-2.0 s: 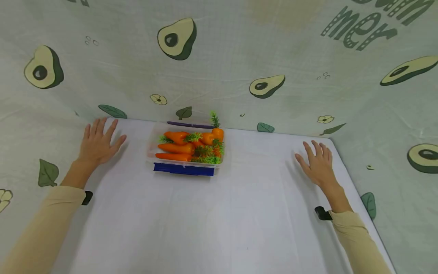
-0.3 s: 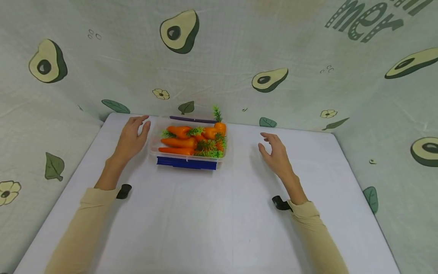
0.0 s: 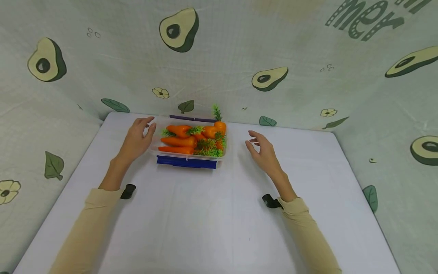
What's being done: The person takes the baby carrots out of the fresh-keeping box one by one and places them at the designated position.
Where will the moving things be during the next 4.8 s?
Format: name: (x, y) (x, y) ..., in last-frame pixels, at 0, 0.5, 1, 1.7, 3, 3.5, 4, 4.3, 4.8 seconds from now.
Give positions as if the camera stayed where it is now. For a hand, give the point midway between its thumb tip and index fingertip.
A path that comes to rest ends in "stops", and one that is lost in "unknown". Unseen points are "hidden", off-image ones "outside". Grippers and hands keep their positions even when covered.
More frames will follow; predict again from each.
clear plastic box with blue latches: (190, 141) (190, 141) (190, 141) (193, 143) (204, 153) (208, 157) (213, 161) stops
left hand: (152, 122) (154, 125) (152, 126) (155, 128) (165, 140) (170, 144) (174, 148) (174, 148) (176, 141)
right hand: (249, 137) (231, 137) (229, 138) (232, 140) (245, 150) (250, 153) (256, 157) (257, 158) (258, 152)

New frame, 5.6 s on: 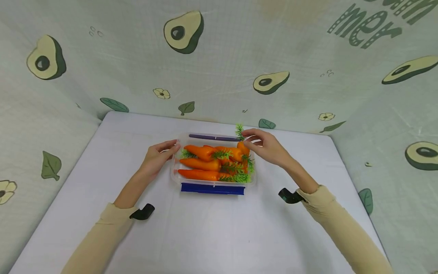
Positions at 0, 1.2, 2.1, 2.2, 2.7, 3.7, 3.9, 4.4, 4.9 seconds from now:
orange carrot with green leaves: (201, 152) (200, 151) (201, 151) (204, 150) (215, 147) (256, 134) (265, 134) (279, 142) (287, 148)
right hand: (245, 140) (201, 153) (208, 153) (211, 153) (223, 150) (264, 142) (272, 142) (286, 149) (293, 156)

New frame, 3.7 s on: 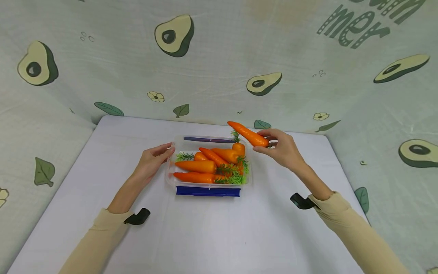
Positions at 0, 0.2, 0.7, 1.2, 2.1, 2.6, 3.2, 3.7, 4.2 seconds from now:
orange carrot with green leaves: (250, 135) (259, 135) (273, 143) (282, 149) (283, 154) (280, 156) stops
right hand: (258, 143) (267, 143) (281, 150) (288, 156) (289, 160) (290, 155) (282, 144) (263, 138) (240, 141)

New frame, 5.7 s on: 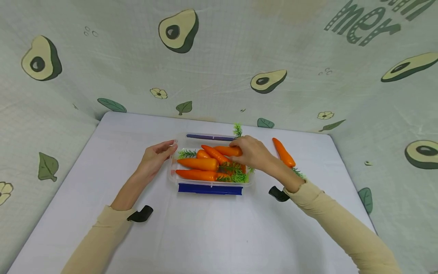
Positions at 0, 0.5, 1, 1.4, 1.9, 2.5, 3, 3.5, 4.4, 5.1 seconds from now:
orange carrot with green leaves: (229, 151) (237, 147) (245, 146) (255, 138) (266, 136) (271, 139) (268, 145) (268, 150) (271, 151) (270, 144)
right hand: (231, 155) (244, 151) (254, 149) (266, 142) (276, 140) (279, 144) (276, 149) (275, 153) (277, 152) (267, 144)

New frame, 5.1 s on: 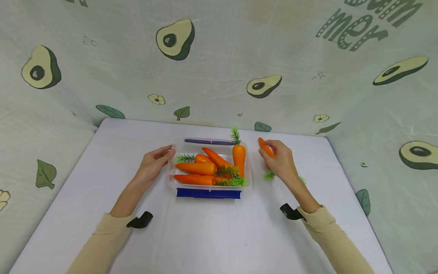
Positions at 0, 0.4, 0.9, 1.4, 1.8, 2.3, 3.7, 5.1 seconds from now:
orange carrot with green leaves: (239, 159) (239, 159) (239, 159) (239, 159) (239, 160) (239, 161) (243, 157) (265, 146)
right hand: (264, 148) (253, 148) (239, 153) (230, 162) (234, 164) (238, 164) (257, 155) (276, 153)

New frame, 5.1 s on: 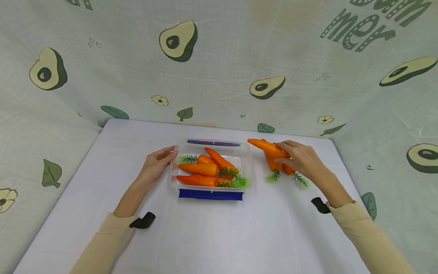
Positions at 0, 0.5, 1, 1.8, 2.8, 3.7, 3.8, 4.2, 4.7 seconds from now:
orange carrot with green leaves: (268, 148) (279, 148) (292, 148) (300, 154) (293, 160) (293, 161) (293, 161) (293, 161) hidden
right hand: (279, 155) (289, 157) (300, 157) (307, 160) (301, 162) (299, 156) (297, 155) (286, 152) (266, 153)

